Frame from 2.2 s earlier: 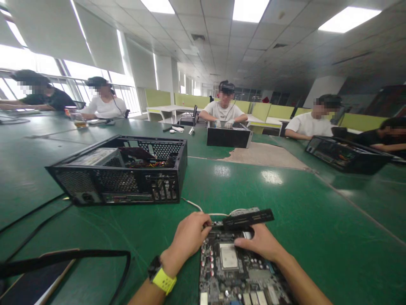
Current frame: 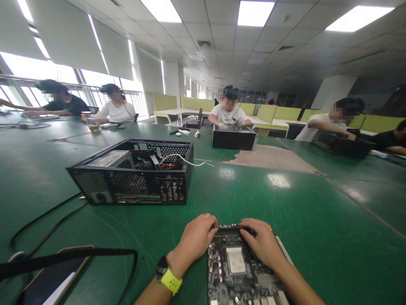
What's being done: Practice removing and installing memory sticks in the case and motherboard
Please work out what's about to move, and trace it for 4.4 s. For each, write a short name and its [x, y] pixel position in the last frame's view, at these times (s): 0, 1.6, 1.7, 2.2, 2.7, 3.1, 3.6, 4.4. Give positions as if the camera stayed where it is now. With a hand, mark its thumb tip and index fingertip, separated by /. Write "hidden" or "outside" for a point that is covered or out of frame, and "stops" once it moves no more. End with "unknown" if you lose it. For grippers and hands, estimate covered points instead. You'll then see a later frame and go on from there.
computer motherboard: [246, 267] [332, 198] [333, 197] [364, 195] stops
open black computer case: [135, 172] [135, 172] [137, 172] [162, 192] [164, 200] [165, 198] [163, 198] [169, 197]
front panel module with white cable: [151, 159] [151, 159] [151, 159] [181, 178] [307, 126] [340, 105] [357, 163] [254, 156]
left hand: [215, 229]/[217, 231] [184, 175]/[177, 169] [188, 173]/[180, 172] [232, 205]/[220, 205] [230, 181]/[225, 184] [229, 185]/[225, 187] [229, 183]/[225, 186] [219, 180]/[224, 187]
right hand: [243, 230]/[237, 226] [320, 200]/[318, 200] [313, 196]/[311, 197] [208, 182]/[216, 180] [363, 136]/[372, 132] [342, 142]/[335, 145] [304, 146]/[298, 148] [292, 152]/[288, 153]

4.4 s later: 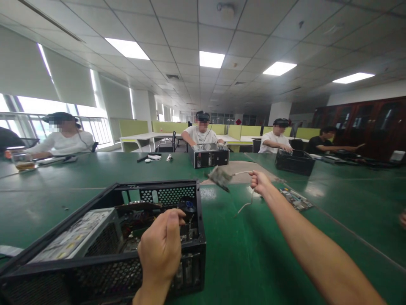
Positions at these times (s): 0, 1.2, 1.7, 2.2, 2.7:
open black computer case: [117, 246] [122, 239] [110, 247] [110, 252] [114, 249]
front panel module with white cable: [219, 177] [274, 163] [255, 147] [229, 201] [242, 190]
right hand: [251, 168]/[249, 170] [250, 158]/[248, 160] [247, 173]/[246, 175] [249, 173]/[247, 175] [254, 162]/[250, 164]

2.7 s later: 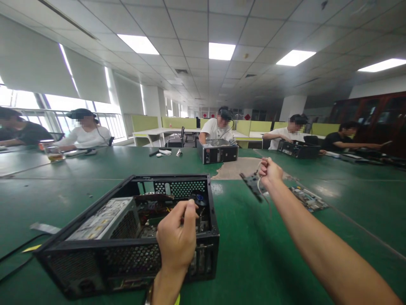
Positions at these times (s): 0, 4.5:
open black computer case: [136, 233] [187, 245]
front panel module with white cable: [252, 185] [113, 173]
left hand: [191, 205]/[196, 211] [41, 295]/[51, 266]
right hand: [266, 158]/[261, 159] [197, 261]/[210, 257]

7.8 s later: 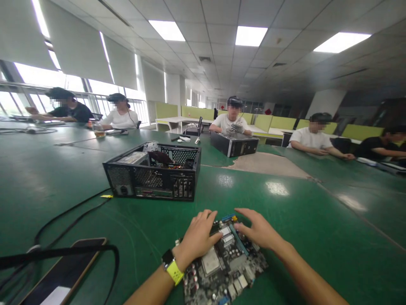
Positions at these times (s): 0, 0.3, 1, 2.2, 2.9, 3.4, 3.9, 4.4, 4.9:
computer motherboard: [225, 263] [222, 263] [222, 264] hidden [307, 195] stops
open black computer case: [155, 172] [155, 172] [155, 172] [156, 172] [157, 172] [153, 172] [158, 173] [188, 197] [240, 231]
green memory stick: hidden hidden hidden [238, 178] [234, 178] [270, 176] hidden hidden hidden
left hand: [220, 235]/[219, 213] [209, 228]/[214, 229] [208, 226]/[211, 229] [184, 183]/[181, 173] [197, 179]/[191, 171] [197, 174]/[191, 171] [204, 176]/[199, 175] [206, 165]/[203, 176] [256, 210]/[254, 193]
right hand: [238, 228]/[236, 213] [246, 230]/[249, 235] [231, 235]/[228, 231] unknown

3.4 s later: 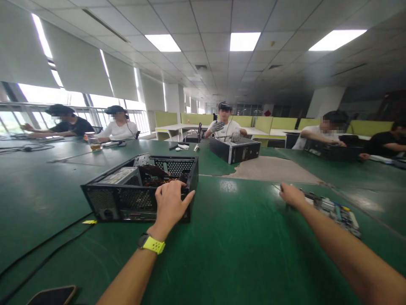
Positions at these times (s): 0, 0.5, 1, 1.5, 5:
computer motherboard: [330, 213] [330, 213] [330, 213] [330, 213] [316, 213]
open black computer case: [143, 189] [148, 190] [178, 222] [248, 276] [137, 188]
green memory stick: [278, 188] hidden hidden hidden [301, 205]
left hand: [191, 191]/[184, 187] [199, 192]/[194, 192] [193, 190]/[191, 203] [265, 244]/[260, 218] unknown
right hand: [279, 193]/[280, 192] [288, 182]/[288, 185] [219, 251]/[229, 242] outside [307, 218]/[307, 213]

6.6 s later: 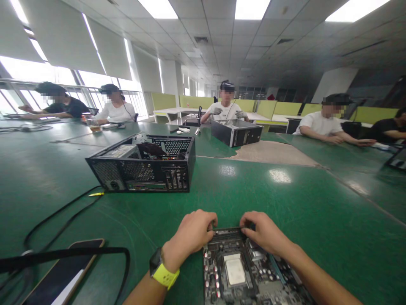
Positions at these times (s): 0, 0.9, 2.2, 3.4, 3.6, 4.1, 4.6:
computer motherboard: [247, 271] [247, 271] [246, 275] [243, 261] [246, 260] [249, 267] [248, 270]
green memory stick: [228, 231] [225, 232] [275, 220] [256, 236] [269, 235] [272, 239] [289, 232]
left hand: [210, 233]/[214, 229] [199, 236]/[207, 231] [204, 251]/[201, 241] [247, 262]/[241, 245] [232, 280]/[228, 226] stops
right hand: [246, 230]/[243, 231] [248, 230]/[244, 233] [301, 263]/[312, 280] [257, 235]/[256, 242] [268, 224]/[276, 239] [280, 249]/[283, 260] [280, 237]/[286, 253]

